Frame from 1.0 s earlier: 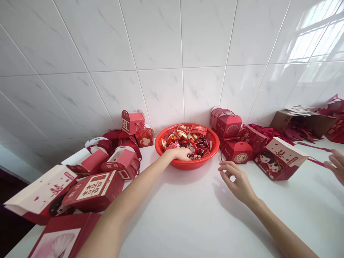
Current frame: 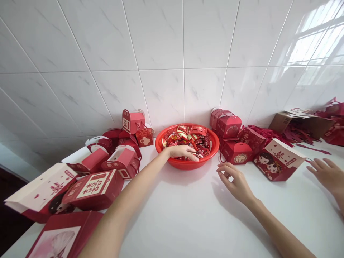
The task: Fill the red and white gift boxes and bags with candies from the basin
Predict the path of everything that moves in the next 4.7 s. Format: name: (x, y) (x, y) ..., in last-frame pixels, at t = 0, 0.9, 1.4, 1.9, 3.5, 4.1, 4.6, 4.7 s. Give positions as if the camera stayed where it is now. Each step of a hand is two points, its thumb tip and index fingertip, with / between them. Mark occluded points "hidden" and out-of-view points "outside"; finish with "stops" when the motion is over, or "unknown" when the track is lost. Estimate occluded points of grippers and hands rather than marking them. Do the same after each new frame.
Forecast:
pink-red gift box with cream double-happiness label: (133, 121) (133, 121) (133, 121) (133, 121) (133, 121) (134, 119) (133, 122) (136, 114)
handful of red-wrapped candies: hidden (194, 137) (195, 136) (198, 135) (204, 134) stops
right hand: (220, 171)/(218, 175) (192, 145)/(194, 139) (198, 139)/(199, 134) (199, 136)/(203, 135) (202, 133)/(206, 131) stops

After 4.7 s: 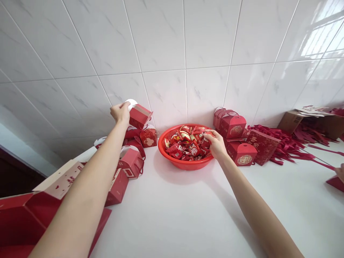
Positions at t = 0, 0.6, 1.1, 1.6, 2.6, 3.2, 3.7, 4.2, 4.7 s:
pink-red gift box with cream double-happiness label: (139, 116) (184, 171) (204, 190) stops
handful of red-wrapped candies: (204, 136) (210, 133) (208, 136) (206, 138) (212, 159) (210, 163) (207, 168) (205, 171) (200, 193)
left hand: (129, 105)/(131, 108) (177, 154)/(190, 147) (189, 179)/(207, 166) (191, 188)/(205, 166) (183, 190)/(197, 165) (183, 190)/(197, 165) (184, 191)/(197, 165) (185, 190)/(197, 168) (186, 187)/(198, 169)
right hand: (204, 134)/(206, 132) (210, 131)/(212, 128) (206, 134)/(206, 130) (202, 132)/(203, 130) (203, 165)/(207, 165) (203, 169)/(202, 166) (204, 179)/(199, 169) (202, 183)/(195, 174) (207, 158)/(203, 154)

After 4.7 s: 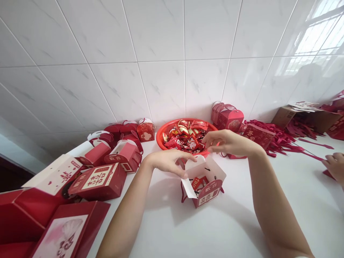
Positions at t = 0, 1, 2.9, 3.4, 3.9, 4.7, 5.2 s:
pink-red gift box with cream double-happiness label: (204, 183) (203, 183) (202, 183) (203, 183) (201, 184) (196, 182) (208, 177)
left hand: (187, 179)/(197, 162) (188, 151)/(191, 146) (195, 173)/(197, 164) (204, 187)/(194, 178) (202, 190)/(198, 175) (191, 189)/(191, 174) (217, 164)/(220, 140)
right hand: (207, 150)/(203, 147) (203, 143)/(198, 142) (206, 186)/(207, 172) unknown

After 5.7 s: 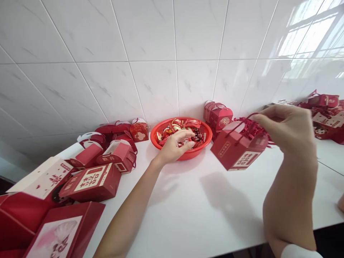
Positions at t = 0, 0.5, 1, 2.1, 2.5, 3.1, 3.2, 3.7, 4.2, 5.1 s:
pink-red gift box with cream double-happiness label: (238, 146) (248, 137) (242, 137) stops
dark red gift box with round gold emblem: (125, 140) (125, 140) (125, 140) (125, 140) (126, 140) (136, 139) (138, 137) (140, 143) (165, 125) (196, 186)
left hand: (195, 143)/(196, 137) (191, 148)/(191, 145) (191, 149)/(191, 146) (141, 136)/(133, 134) (139, 137)/(135, 134) (135, 129)/(137, 131) (137, 123)/(138, 121) (144, 138)/(146, 134) (154, 121)/(154, 113) (193, 170)/(193, 181)
right hand: (255, 119)/(255, 119) (249, 122)/(250, 123) (244, 125)/(245, 126) (201, 130)/(199, 130) (197, 137)/(195, 136) (195, 143)/(192, 141) (196, 142)/(192, 139) (194, 143)/(191, 140) (197, 129)/(194, 122) (202, 164)/(200, 172)

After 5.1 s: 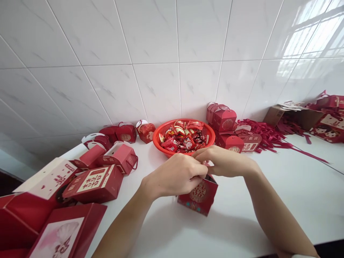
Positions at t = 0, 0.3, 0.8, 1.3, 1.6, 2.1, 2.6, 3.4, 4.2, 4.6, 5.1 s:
dark red gift box with round gold emblem: (198, 192) (200, 194) (206, 196) (213, 197) (214, 197) (204, 180) (190, 189) (190, 184) (188, 181) stops
left hand: (195, 174)/(195, 186) (193, 174)/(193, 185) (182, 203)/(185, 210) unknown
right hand: (204, 168)/(203, 176) (204, 170)/(208, 174) (212, 181)/(217, 183) (211, 179)/(207, 186) (210, 180)/(206, 185) (213, 179)/(201, 172) (210, 188)/(199, 176) (202, 192)/(193, 169) (198, 140)/(195, 140) (192, 152)/(191, 145) (192, 155)/(190, 156)

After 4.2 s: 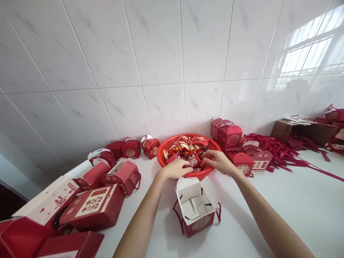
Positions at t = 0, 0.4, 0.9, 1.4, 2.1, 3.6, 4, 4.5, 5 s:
handful of red and white wrapped candies: hidden (196, 161) (196, 163) (196, 154) (199, 148) (203, 158) (202, 159) (204, 154) (203, 154)
right hand: (204, 157)/(201, 157) (198, 170)/(197, 162) (198, 173)/(196, 174) (194, 154)/(195, 157) (198, 149)/(200, 148) (201, 159)/(200, 158) (201, 159)/(200, 159) (204, 154)/(204, 155) (202, 155)/(203, 156)

